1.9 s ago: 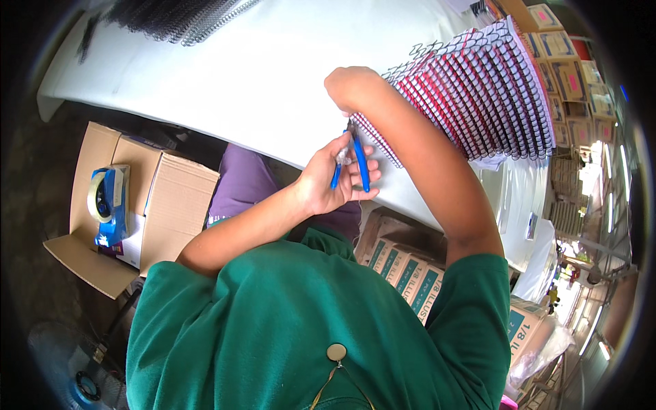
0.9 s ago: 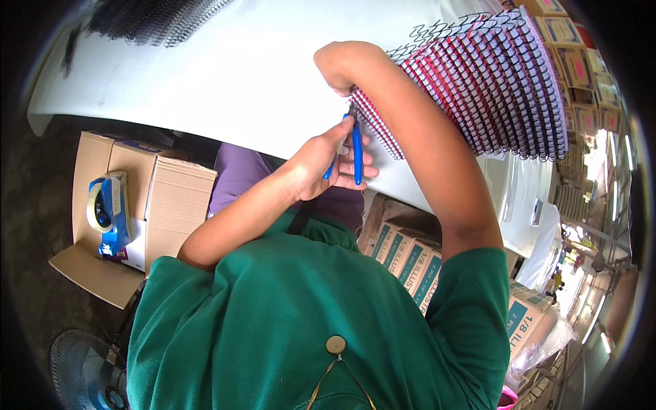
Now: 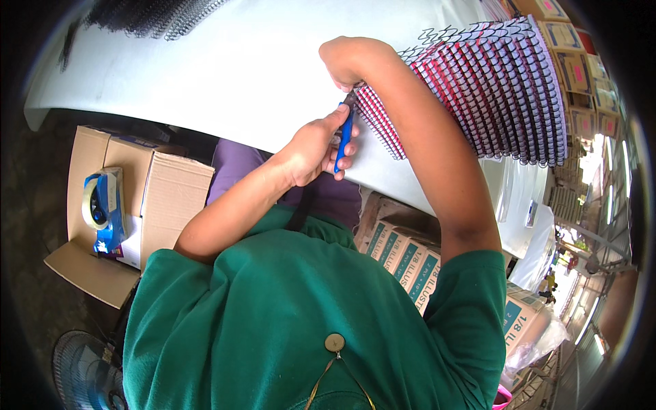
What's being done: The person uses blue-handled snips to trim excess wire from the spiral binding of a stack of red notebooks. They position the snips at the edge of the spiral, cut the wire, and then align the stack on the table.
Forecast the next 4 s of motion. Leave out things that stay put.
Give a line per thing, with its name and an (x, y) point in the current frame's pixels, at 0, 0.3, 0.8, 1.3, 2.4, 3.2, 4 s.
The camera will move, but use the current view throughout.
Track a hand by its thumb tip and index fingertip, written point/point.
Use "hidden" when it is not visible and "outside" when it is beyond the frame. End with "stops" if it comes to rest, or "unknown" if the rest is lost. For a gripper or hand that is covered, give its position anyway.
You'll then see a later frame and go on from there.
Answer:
blue-handled snips: (345, 128) (349, 126) (357, 123) (354, 123) (361, 125) (370, 121) (380, 116)
left hand: (343, 108)/(361, 136) (348, 101)/(368, 129) (351, 101)/(372, 132) (350, 102)/(371, 133) (358, 102)/(375, 135) (356, 97)/(387, 131) (371, 91)/(396, 124)
right hand: (352, 83)/(348, 82) (353, 82)/(350, 82) (363, 82)/(358, 77) (365, 76)/(358, 76) (375, 75)/(375, 73) (380, 67)/(379, 66) (395, 66)/(394, 60)

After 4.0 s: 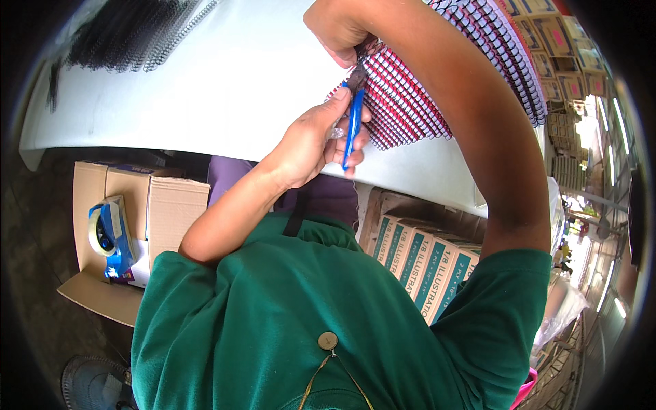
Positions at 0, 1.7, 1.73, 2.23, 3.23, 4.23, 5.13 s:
blue-handled snips: (353, 111) (365, 107) (368, 106) (368, 112) (378, 99) (343, 109) (303, 97)
left hand: (338, 88)/(371, 116) (355, 81)/(387, 116) (358, 82)/(388, 117) (361, 86)/(390, 120) (363, 69)/(406, 105) (321, 82)/(368, 116) (299, 109)/(307, 88)
right hand: (359, 59)/(359, 54) (376, 54)/(372, 55) (376, 53)/(371, 54) (372, 49)/(367, 51) (383, 48)/(391, 47) (360, 38)/(354, 36) (311, 193)/(293, 197)

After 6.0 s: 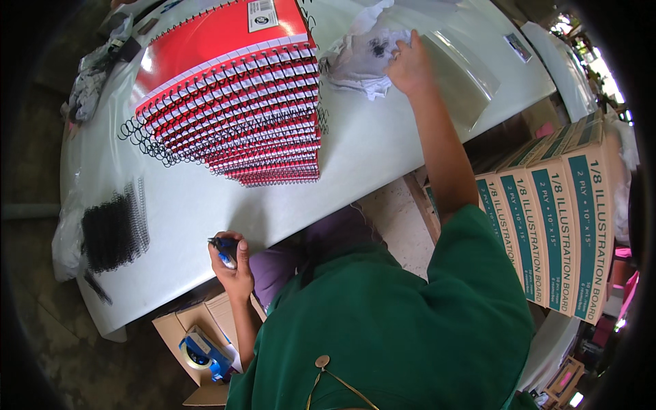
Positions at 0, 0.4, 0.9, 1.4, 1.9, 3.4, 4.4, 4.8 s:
blue-handled snips: (224, 250) (224, 249) (225, 209) (231, 179) (227, 199) (217, 204) (234, 185) (236, 191)
crumpled white cloth: (365, 56) (372, 73) (383, 100) stops
left hand: (244, 240)/(234, 236) (241, 240)/(231, 233) (194, 213)/(251, 185) (219, 186)/(249, 183) (202, 200)/(253, 179) (189, 201)/(238, 192) (231, 200)/(256, 184) (238, 201)/(257, 188)
right hand: (409, 35)/(391, 42) (414, 76)/(393, 81) (182, 161)/(138, 69) (107, 181)/(95, 93) (128, 143)/(173, 101) (134, 136)/(174, 94) (130, 130)/(167, 101) (121, 142)/(160, 120)

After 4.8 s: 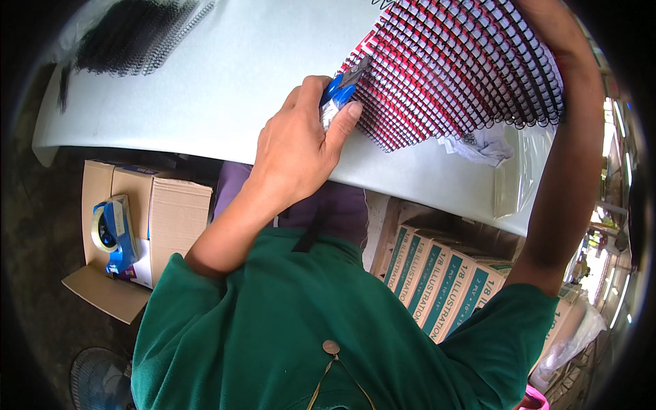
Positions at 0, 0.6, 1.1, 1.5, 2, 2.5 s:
blue-handled snips: (341, 89) (334, 107) (327, 113) (330, 113) (320, 117) (315, 117)
left hand: (349, 99)/(353, 107) (313, 83)/(363, 111) (316, 85)/(359, 112) (327, 92)/(351, 109) (307, 89)/(353, 117) (307, 94)/(340, 121)

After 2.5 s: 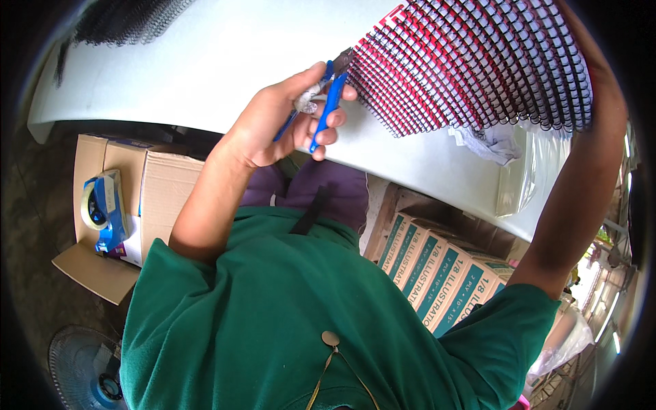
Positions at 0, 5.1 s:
left hand: (319, 67)/(351, 99) (325, 96)/(304, 93)

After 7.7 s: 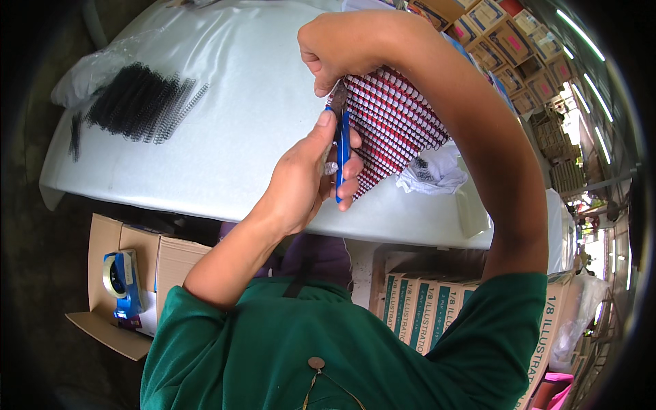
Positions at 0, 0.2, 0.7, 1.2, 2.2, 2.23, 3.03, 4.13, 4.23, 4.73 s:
blue-handled snips: (339, 136) (345, 132) (350, 131) (357, 125) (358, 113) (356, 115) (293, 123) (225, 123) stops
left hand: (306, 111)/(360, 140) (325, 96)/(371, 130) (328, 94)/(379, 122) (331, 92)/(386, 121) (324, 72)/(374, 111) (325, 75)/(375, 115) (267, 95)/(325, 118) (290, 230)/(289, 222) (255, 190)/(251, 182) (229, 143)/(213, 116)
right hand: (327, 87)/(328, 74) (323, 85)/(330, 73) (305, 88)/(322, 73) (294, 72)/(319, 61) (271, 63)/(311, 56) (271, 61)/(311, 56) outside/(322, 6) (307, 230)/(300, 241) (349, 216)/(346, 235) (497, 157)/(475, 142)

